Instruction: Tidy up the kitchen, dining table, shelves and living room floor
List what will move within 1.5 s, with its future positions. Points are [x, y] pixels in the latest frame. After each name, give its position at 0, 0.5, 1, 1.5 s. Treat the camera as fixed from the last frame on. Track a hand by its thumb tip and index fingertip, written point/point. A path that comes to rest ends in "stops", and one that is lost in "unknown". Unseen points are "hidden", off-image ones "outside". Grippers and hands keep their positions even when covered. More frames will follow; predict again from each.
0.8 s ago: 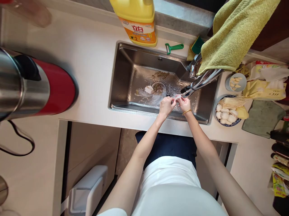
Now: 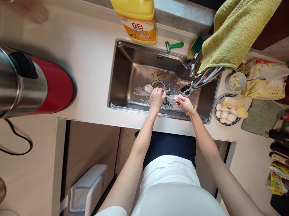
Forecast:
left hand: [166, 92]/[166, 94] [172, 96]/[171, 100] [171, 94]/[171, 98] [155, 89]/[156, 96]

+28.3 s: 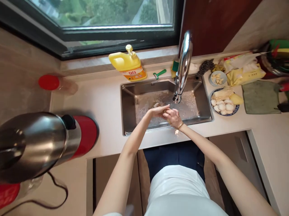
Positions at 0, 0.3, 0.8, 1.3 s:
yellow-green cloth: hidden [176, 119] [219, 184] outside
left hand: [171, 107]/[171, 109] [174, 124]/[176, 114] [229, 181]/[222, 175] outside
right hand: [166, 115]/[166, 112] [181, 120]/[182, 119] [230, 196]/[224, 186] outside

